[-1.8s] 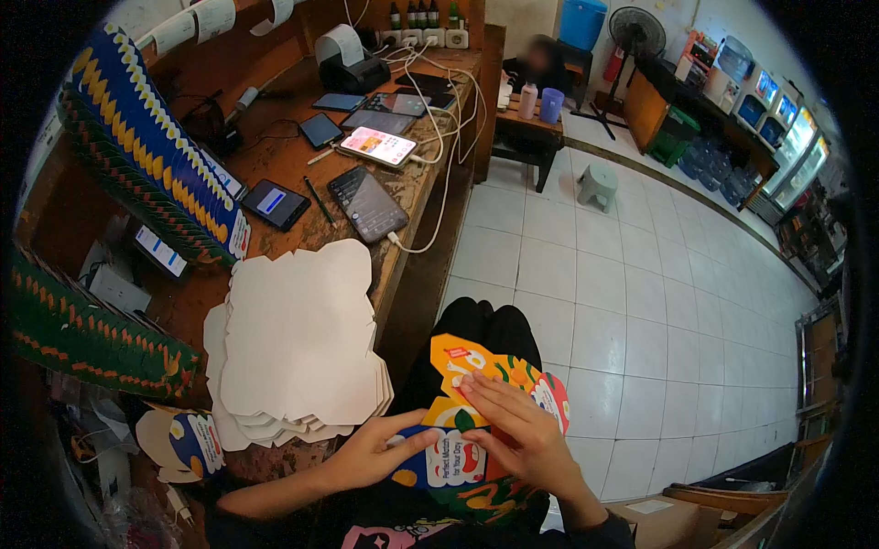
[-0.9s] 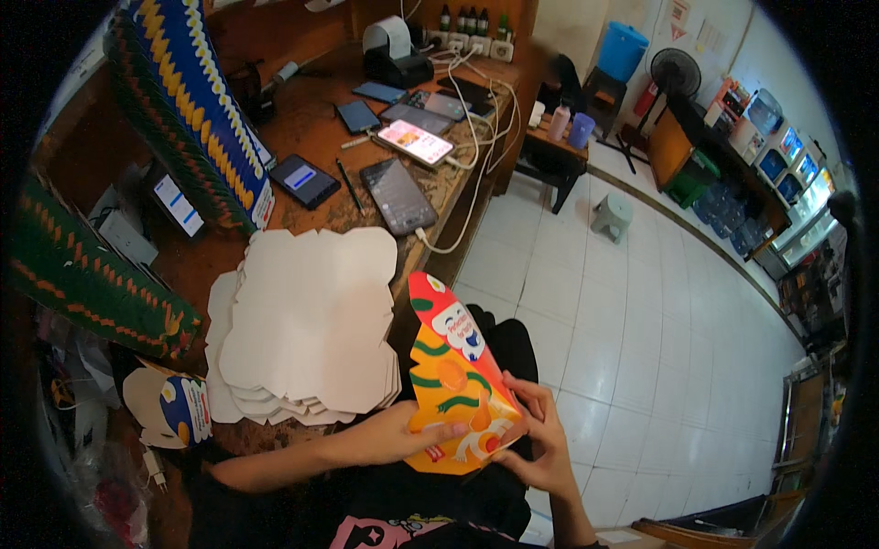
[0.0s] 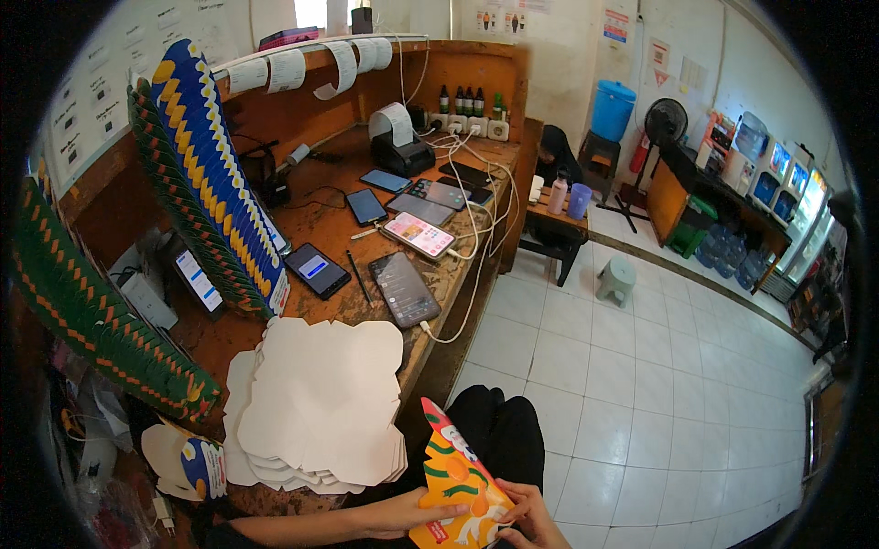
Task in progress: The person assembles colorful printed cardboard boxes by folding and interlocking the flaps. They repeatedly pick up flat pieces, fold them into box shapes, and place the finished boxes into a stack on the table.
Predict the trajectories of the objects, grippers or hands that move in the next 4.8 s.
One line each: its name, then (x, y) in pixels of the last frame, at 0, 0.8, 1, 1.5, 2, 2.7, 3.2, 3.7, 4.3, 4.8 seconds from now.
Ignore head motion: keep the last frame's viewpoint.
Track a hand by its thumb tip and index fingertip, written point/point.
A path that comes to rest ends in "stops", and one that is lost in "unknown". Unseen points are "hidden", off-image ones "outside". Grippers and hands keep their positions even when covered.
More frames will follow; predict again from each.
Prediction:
colorful printed cardboard box: (457, 491) (461, 494) (471, 486) (483, 475) (482, 511) (470, 525) (474, 534) (471, 530) (475, 538) (492, 495)
left hand: (466, 505)/(473, 500) (470, 513)/(474, 503) (475, 515)/(478, 513) (465, 507)/(470, 494) (471, 533)/(465, 527) (470, 517)/(479, 510) (477, 524)/(485, 522) (474, 520)/(483, 517) (473, 547)/(478, 547) (464, 502)/(490, 495)
right hand: (495, 531)/(501, 509) (483, 530)/(503, 502) (493, 520)/(517, 481) (488, 518)/(504, 470) (490, 529)/(482, 509) (512, 521)/(502, 496) (513, 543)/(489, 530) (514, 537)/(494, 519) (507, 533)/(503, 483) outside

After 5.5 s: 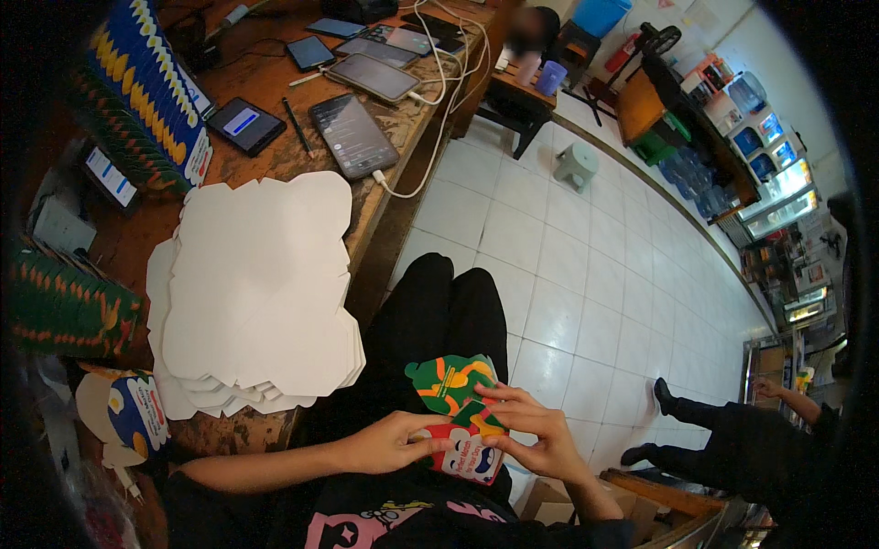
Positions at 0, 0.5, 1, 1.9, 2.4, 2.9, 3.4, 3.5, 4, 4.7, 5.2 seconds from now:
colorful printed cardboard box: (460, 419) (449, 430) (444, 430) (468, 342) (425, 399) (456, 425) (458, 438) (455, 439) (441, 456) stops
left hand: (451, 448)/(458, 423) (400, 358)/(449, 404) (433, 427)/(438, 420) (342, 381)/(363, 350) (396, 422)/(400, 398) (441, 447)/(448, 434) (429, 409)/(448, 416) (428, 413)/(451, 411) (446, 441)/(453, 436) (452, 446)/(460, 434) (450, 451)/(458, 435)
right hand: (485, 444)/(477, 416) (500, 486)/(484, 481) (478, 492)/(480, 478) (447, 437)/(464, 406) (457, 464)/(489, 450) (473, 435)/(473, 372) (510, 423)/(504, 409) (507, 423)/(506, 403) (484, 466)/(473, 435) (492, 464)/(472, 446) (496, 473)/(482, 454)

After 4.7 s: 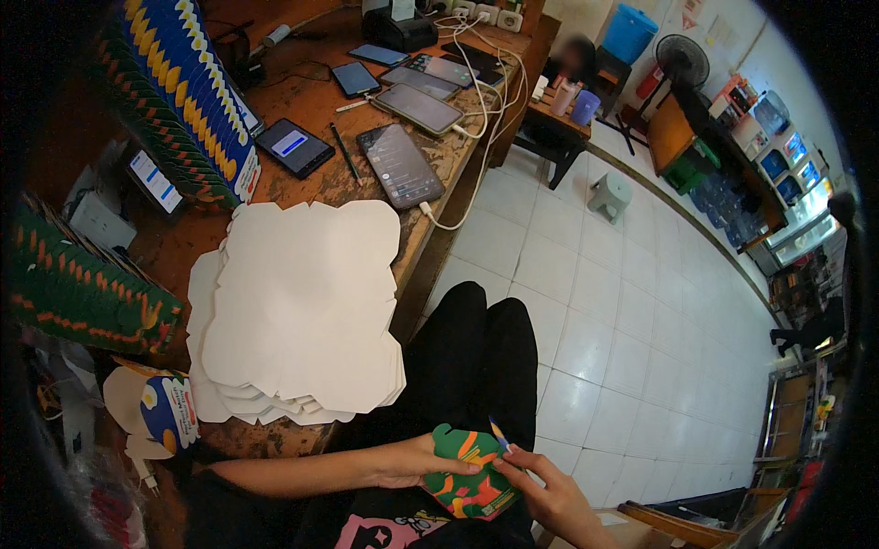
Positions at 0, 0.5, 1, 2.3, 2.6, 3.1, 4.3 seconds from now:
colorful printed cardboard box: (471, 472) (470, 473) (471, 475) (450, 285) (229, 367) (182, 390) (181, 437)
colorful printed cardboard box: (152, 408) (152, 408) (152, 408) (160, 409) (172, 425) (209, 459) (234, 475)
left hand: (480, 467)/(488, 457) (478, 472)/(485, 458) (474, 489)/(486, 483) (164, 450)/(144, 428) (203, 476)/(186, 469) (205, 493)/(186, 474) (207, 487)/(140, 415)
right hand: (516, 487)/(499, 468) (519, 495)/(508, 476) (493, 505)/(493, 439) (501, 376)/(497, 295) (270, 499)/(244, 334) (225, 457)/(189, 348) (218, 494)/(159, 400)

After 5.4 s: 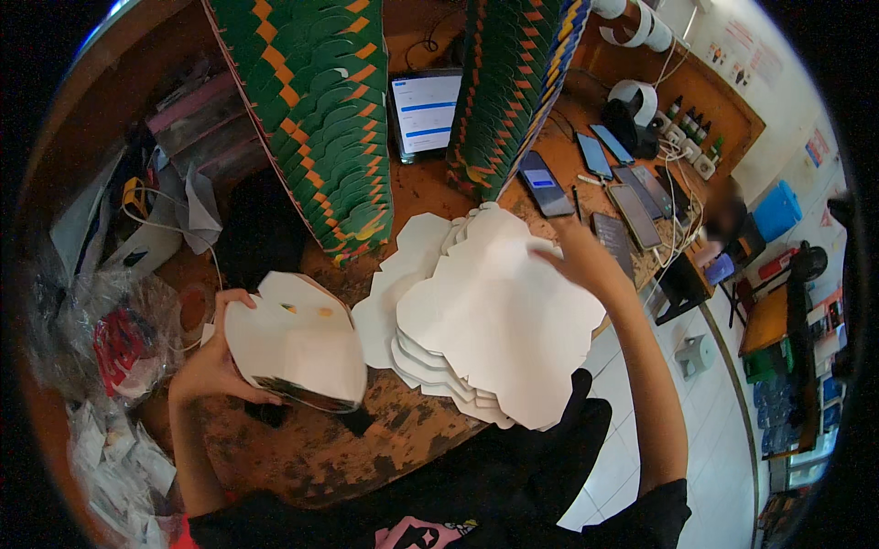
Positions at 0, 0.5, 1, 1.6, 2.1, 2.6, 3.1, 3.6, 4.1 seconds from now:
colorful printed cardboard box: (295, 338) (320, 356) (310, 354) (352, 305) stops
colorful printed cardboard box: (305, 399) (331, 420) (323, 422) (373, 356) (383, 343) stops
printed cardboard box blank with white back: (503, 313) (486, 319) (492, 327) (536, 316) (596, 314) (695, 378) (637, 472) (625, 474) (585, 484)
left hand: (272, 405)/(247, 299) (295, 419)/(275, 324) (286, 416)/(267, 319) (354, 373)/(274, 284) (437, 438)/(467, 434) (614, 497)/(647, 434) (601, 487)/(613, 464) (608, 430)/(597, 434) (586, 461)/(580, 480)
right hand: (520, 252)/(538, 220) (519, 293)/(547, 255) (538, 295)/(553, 270) (576, 292)/(604, 270) (640, 282)/(653, 278) (619, 495)/(654, 469) (614, 491)/(656, 458) (628, 501)/(642, 486) (580, 542)/(589, 531)

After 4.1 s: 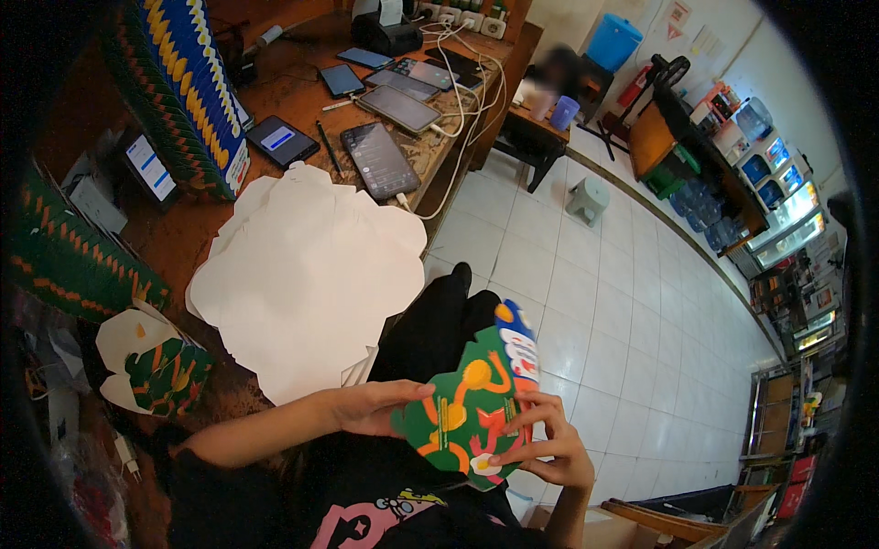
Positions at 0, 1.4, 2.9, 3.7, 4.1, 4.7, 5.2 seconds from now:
printed cardboard box blank with white back: (474, 405) (455, 377) (459, 438) (449, 437) (451, 443) (451, 446) (455, 459)
left hand: (435, 390)/(459, 406) (460, 419)/(460, 390) (458, 458)/(464, 440) (458, 423)/(469, 413) (456, 434)/(466, 419) (458, 436)/(468, 423) (454, 456)/(469, 456)
right hand: (507, 471)/(496, 461) (485, 422)/(501, 430) (482, 442)/(471, 415) (500, 442)/(483, 416) (498, 447)/(476, 434) (501, 452)/(478, 444) (494, 469)/(499, 419)

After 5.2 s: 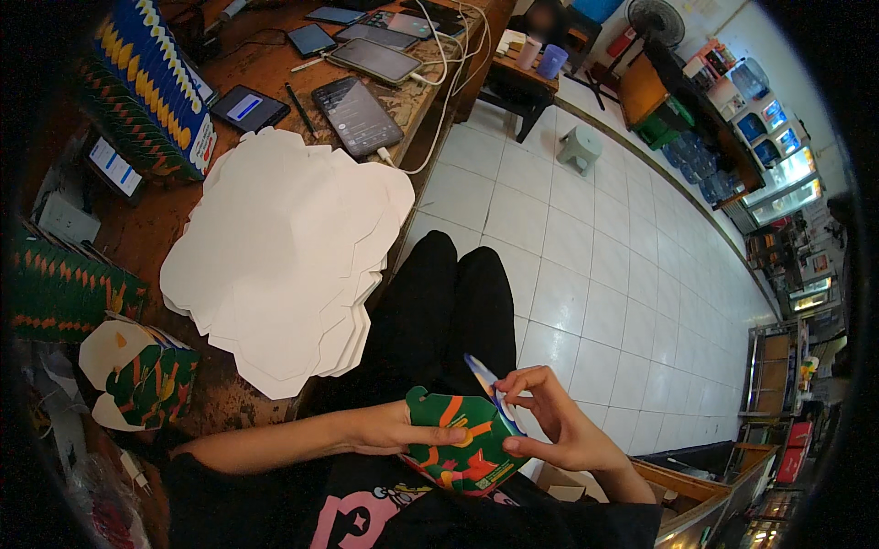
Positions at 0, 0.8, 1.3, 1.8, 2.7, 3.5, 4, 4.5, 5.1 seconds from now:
printed cardboard box blank with white back: (464, 438) (473, 355) (471, 362) (467, 364) (460, 367) (461, 368) (457, 362) (456, 362) (468, 391)
left hand: (462, 436)/(478, 431) (449, 397)/(453, 366) (446, 394)/(444, 362) (444, 388)/(438, 357) (443, 383)/(439, 358) (446, 383)/(440, 358) (445, 377)/(437, 354) (443, 378)/(438, 356) (450, 403)/(451, 390)
right hand: (507, 447)/(509, 393) (503, 431)/(502, 409) (519, 490)/(504, 457) (525, 469)/(522, 471) (621, 345)/(621, 354) (640, 370)/(648, 337) (624, 378)/(633, 344) (529, 421)/(525, 394) (486, 390)/(512, 324)

